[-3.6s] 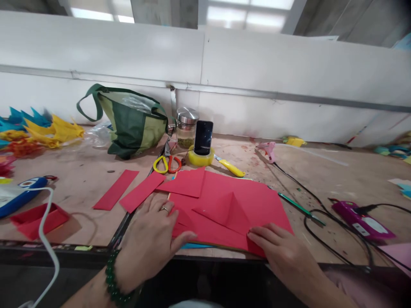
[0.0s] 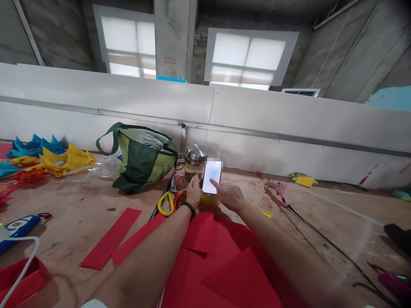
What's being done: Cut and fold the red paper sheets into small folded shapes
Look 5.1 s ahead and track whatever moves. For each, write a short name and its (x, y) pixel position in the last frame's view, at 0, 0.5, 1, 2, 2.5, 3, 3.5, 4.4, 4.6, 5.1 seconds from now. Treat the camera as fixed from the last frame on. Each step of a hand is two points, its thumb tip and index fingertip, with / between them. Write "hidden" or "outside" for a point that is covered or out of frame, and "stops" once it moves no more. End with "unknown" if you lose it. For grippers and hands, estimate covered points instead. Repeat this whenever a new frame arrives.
right hand: (219, 190)/(212, 179) (210, 191)/(210, 180) (228, 190)/(221, 176) (219, 184)/(215, 170) (223, 181)/(218, 165) (217, 200)/(215, 193) (220, 194)/(211, 186) (223, 174)/(219, 157) (218, 173)/(220, 164) (261, 276)/(231, 264)

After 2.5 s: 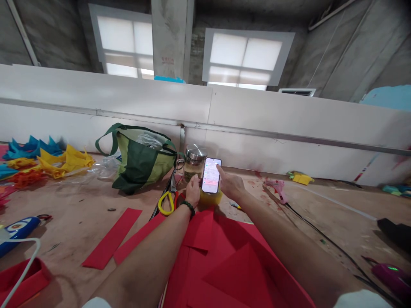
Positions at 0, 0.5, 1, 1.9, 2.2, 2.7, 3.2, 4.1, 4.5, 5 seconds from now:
creased red paper square: (232, 279) (232, 279) (232, 279) (232, 279) (232, 279) (236, 283) (240, 282) (237, 303) outside (224, 286)
right hand: (222, 180)/(217, 164) (216, 199)/(214, 192) (219, 193)/(210, 186) (222, 173)/(217, 156) (217, 172)/(218, 164) (260, 271)/(231, 260) (270, 270)/(256, 241) outside outside (251, 297)/(250, 252)

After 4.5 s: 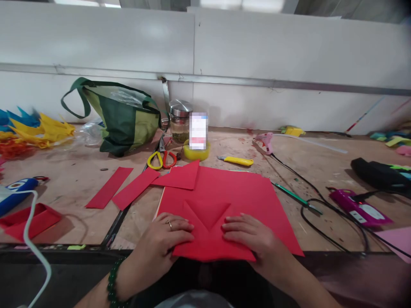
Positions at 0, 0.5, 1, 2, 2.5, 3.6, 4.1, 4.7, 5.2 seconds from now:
creased red paper square: (209, 231) (209, 214) (208, 216) (210, 224) (211, 222) (210, 222) (216, 221) (215, 221) (211, 212)
left hand: (183, 240)/(197, 242) (193, 214)/(181, 223) (193, 215)/(186, 214) (192, 206)/(185, 218) (186, 206)/(183, 217) (183, 208)/(179, 220) (188, 208)/(185, 217) (186, 206)/(181, 217) (187, 199)/(182, 201)
right hand: (238, 242)/(222, 240) (225, 214)/(229, 188) (214, 215)/(223, 216) (219, 215)/(226, 219) (234, 208)/(238, 200) (234, 206)/(237, 202) (233, 205)/(238, 202) (231, 205)/(235, 207) (223, 198)/(225, 204)

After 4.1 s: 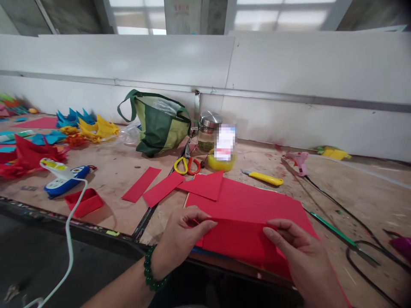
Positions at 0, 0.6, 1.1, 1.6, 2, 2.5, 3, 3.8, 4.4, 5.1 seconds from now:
creased red paper square: (238, 240) (237, 239) (232, 227) (233, 228) (227, 232) (228, 235) (228, 235) (228, 233) (241, 229) (241, 249)
left hand: (215, 221)/(212, 229) (212, 218)/(206, 228) (211, 210)/(205, 211) (213, 222)/(226, 233) (212, 242)/(226, 249) (198, 245)/(224, 248) (171, 247)/(206, 244) (196, 251)/(211, 243) (218, 250)/(226, 218) (238, 268)/(241, 268)
right hand: (264, 228)/(267, 225) (260, 227)/(263, 230) (250, 217)/(250, 224) (246, 219)/(246, 213) (229, 251)/(228, 248) (246, 265)/(236, 257) (282, 269)/(256, 257) (257, 228)/(251, 219) (282, 236)/(277, 236) (271, 282)/(243, 273)

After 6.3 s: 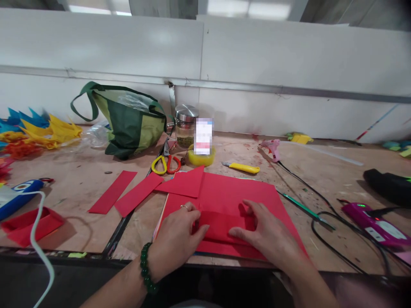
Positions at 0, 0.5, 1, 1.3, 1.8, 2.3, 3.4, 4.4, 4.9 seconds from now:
creased red paper square: (220, 227) (223, 235) (220, 226) (221, 226) (221, 229) (223, 231) (223, 236) (228, 237) (225, 233)
left hand: (204, 223)/(196, 232) (209, 232)/(199, 241) (205, 225)/(195, 236) (210, 224)/(192, 190) (201, 209)/(194, 218) (200, 211)/(193, 217) (200, 219)/(193, 223) stops
right hand: (230, 227)/(240, 204) (237, 244)/(240, 221) (229, 238)/(237, 220) (233, 236)/(227, 210) (249, 234)/(253, 198) (252, 218)/(256, 204) (255, 224)/(263, 207) (259, 224)/(265, 209) (261, 220)/(263, 210)

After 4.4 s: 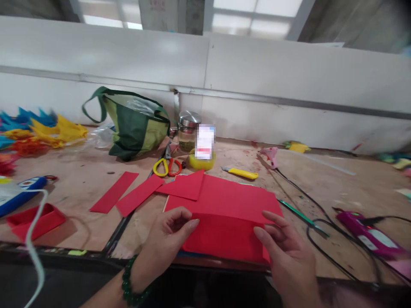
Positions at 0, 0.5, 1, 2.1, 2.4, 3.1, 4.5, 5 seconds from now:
creased red paper square: (225, 238) (222, 234) (213, 229) (210, 232) (209, 233) (209, 239) (217, 233) (219, 234)
right hand: (254, 227)/(261, 213) (256, 223)/(259, 213) (234, 219)/(233, 210) (220, 255)/(222, 256) (219, 262)/(223, 261) (223, 260)/(222, 258) (222, 239)/(222, 250) (252, 259)/(234, 251)

